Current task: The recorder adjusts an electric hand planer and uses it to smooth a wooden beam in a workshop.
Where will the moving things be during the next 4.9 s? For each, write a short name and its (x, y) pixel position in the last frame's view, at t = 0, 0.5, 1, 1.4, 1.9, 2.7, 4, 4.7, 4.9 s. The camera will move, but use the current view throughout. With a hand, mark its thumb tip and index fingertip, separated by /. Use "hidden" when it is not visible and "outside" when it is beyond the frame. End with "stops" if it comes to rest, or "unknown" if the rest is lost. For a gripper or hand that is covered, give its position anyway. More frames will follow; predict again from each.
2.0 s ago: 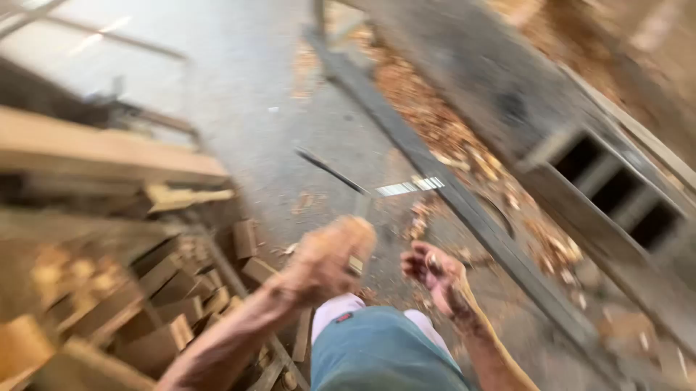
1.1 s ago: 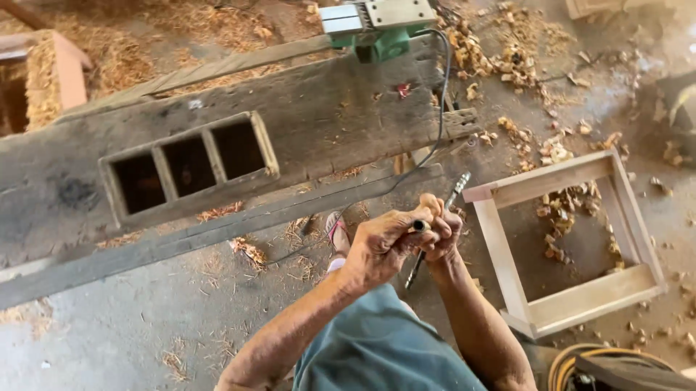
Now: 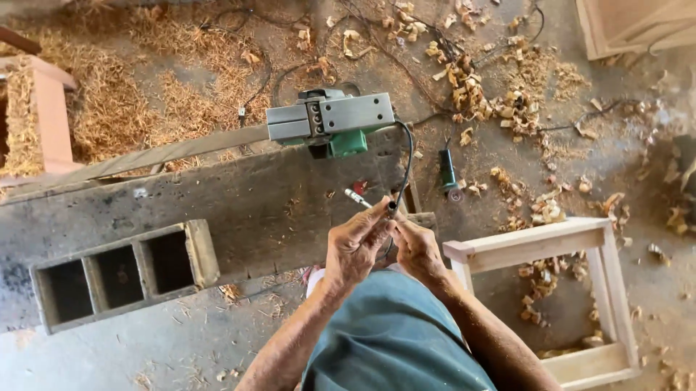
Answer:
Y-shaped metal socket wrench: (389, 217) (389, 198) (381, 183) (366, 91) (352, 79) (315, 74) (321, 61) (335, 74) (342, 80)
left hand: (391, 227)/(386, 198) (394, 214)/(389, 191) (324, 171)/(333, 170) (312, 138)/(263, 131) (317, 129)/(264, 122) outside/(271, 16) (252, 14)/(265, 39) (337, 127)/(309, 102) (312, 136)/(270, 123)
right hand: (393, 227)/(389, 206) (388, 202)/(378, 190) (380, 174)/(372, 175) (356, 96)/(359, 100) (342, 81)/(348, 86) (336, 84)/(341, 85) (341, 53)/(370, 62) (324, 76)/(328, 85) (330, 81)/(332, 86)

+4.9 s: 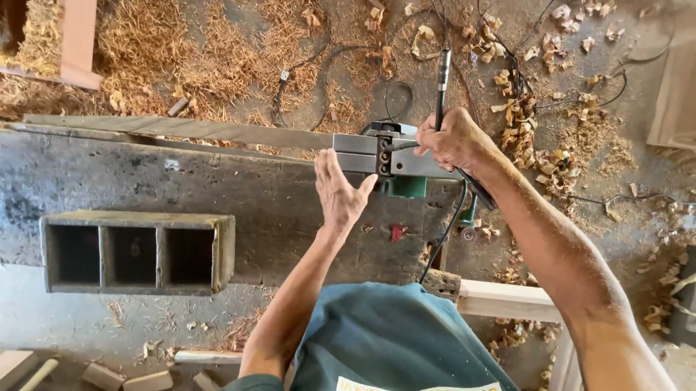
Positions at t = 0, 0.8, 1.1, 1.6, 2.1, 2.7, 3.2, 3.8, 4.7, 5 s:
Y-shaped metal socket wrench: (437, 142) (415, 135) (401, 135) (400, 142) (401, 136) (405, 128) (413, 136) (441, 162) (394, 164) (399, 158)
left hand: (374, 178)/(333, 150) (382, 165)/(338, 130) (343, 55)/(355, 99) (332, 51)/(341, 96) (350, 61)/(350, 104) (371, 165)/(376, 183) (405, 187)/(390, 168) (377, 172)/(345, 144) (375, 43)/(386, 78) (387, 38)/(380, 86)
right hand: (423, 138)/(422, 143) (401, 144)/(414, 153) (407, 146)/(419, 140) (414, 153)/(441, 162) (421, 156)/(452, 162) (401, 83)/(427, 79) (392, 140)/(402, 150) (419, 158)/(422, 162) (391, 181)/(411, 177) (413, 188)/(426, 193)

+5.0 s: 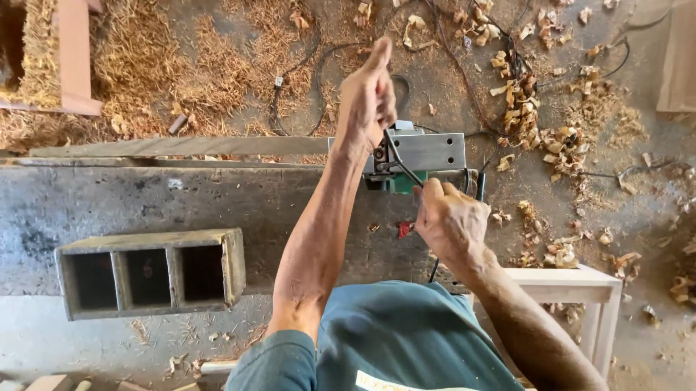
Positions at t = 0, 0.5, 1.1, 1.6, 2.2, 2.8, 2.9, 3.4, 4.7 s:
Y-shaped metal socket wrench: (400, 164) (398, 155) (401, 155) (385, 163) (400, 182) (373, 248) (373, 250) (369, 245) (369, 245)
left hand: (380, 48)/(376, 94) (364, 57)/(361, 92) (362, 54)/(359, 94) (311, 184)/(325, 211) (415, 293)/(404, 277) (347, 238)/(338, 243) (360, 233)/(349, 234) (373, 214)/(359, 218) (377, 132)/(360, 137)
right hand: (417, 193)/(429, 196) (415, 180)/(433, 193) (420, 176)/(438, 186) (398, 132)/(423, 133) (393, 195)/(405, 190) (369, 245)/(365, 248) (366, 253)/(364, 260) (397, 177)/(399, 178) (390, 153)/(391, 151)

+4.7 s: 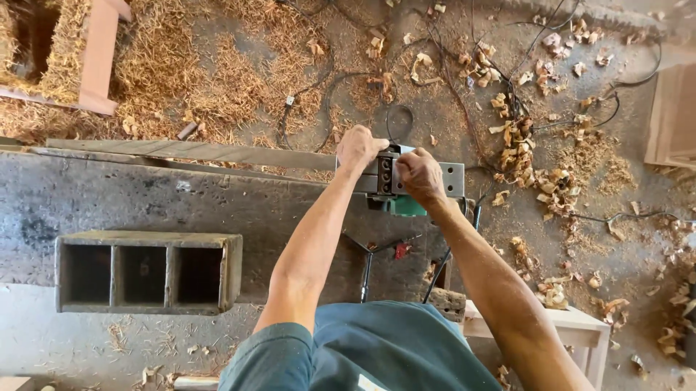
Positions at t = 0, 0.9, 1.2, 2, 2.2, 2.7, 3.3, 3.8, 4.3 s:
right hand: (397, 164)/(398, 163) (387, 163)/(387, 157) (383, 164)/(381, 157) (384, 168)/(385, 161) (384, 167)/(385, 160) (384, 180)/(385, 176) stops

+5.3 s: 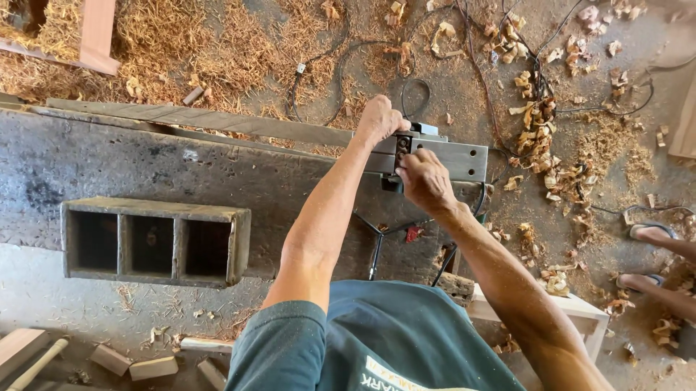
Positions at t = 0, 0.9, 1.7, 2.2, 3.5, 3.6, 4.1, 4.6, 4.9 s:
green and silver electric hand planer: (418, 160) (417, 158) (417, 160) (420, 166) (414, 165) (414, 163) (424, 175) stops
right hand: (404, 169)/(404, 166) (405, 169)/(403, 165) (401, 163)/(406, 159) (403, 163)/(403, 155) (403, 146)/(408, 145) (401, 146)/(406, 142) (404, 151)/(406, 144) stops

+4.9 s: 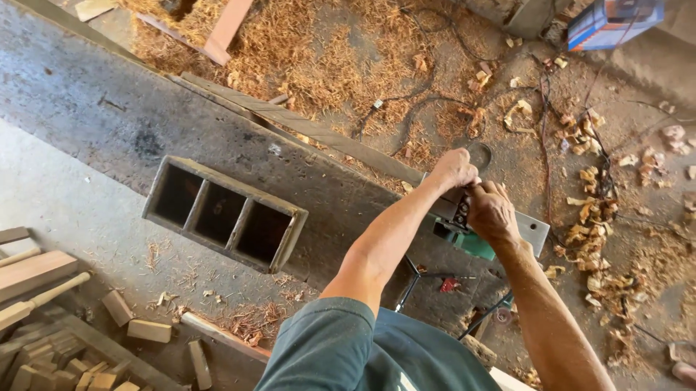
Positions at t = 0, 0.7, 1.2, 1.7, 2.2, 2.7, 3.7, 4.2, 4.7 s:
green and silver electric hand planer: (478, 219) (472, 212) stops
left hand: (471, 179)/(467, 178) (466, 175)/(456, 172) (464, 174)/(455, 171) (462, 174)/(455, 173) (463, 174)/(455, 172) (465, 173)/(457, 171) (460, 172)/(454, 171) (463, 166)/(454, 165) (460, 169)/(453, 171)
right hand: (471, 196)/(472, 191) (468, 192)/(466, 182) (469, 190)/(471, 188) (470, 192)/(466, 180) stops

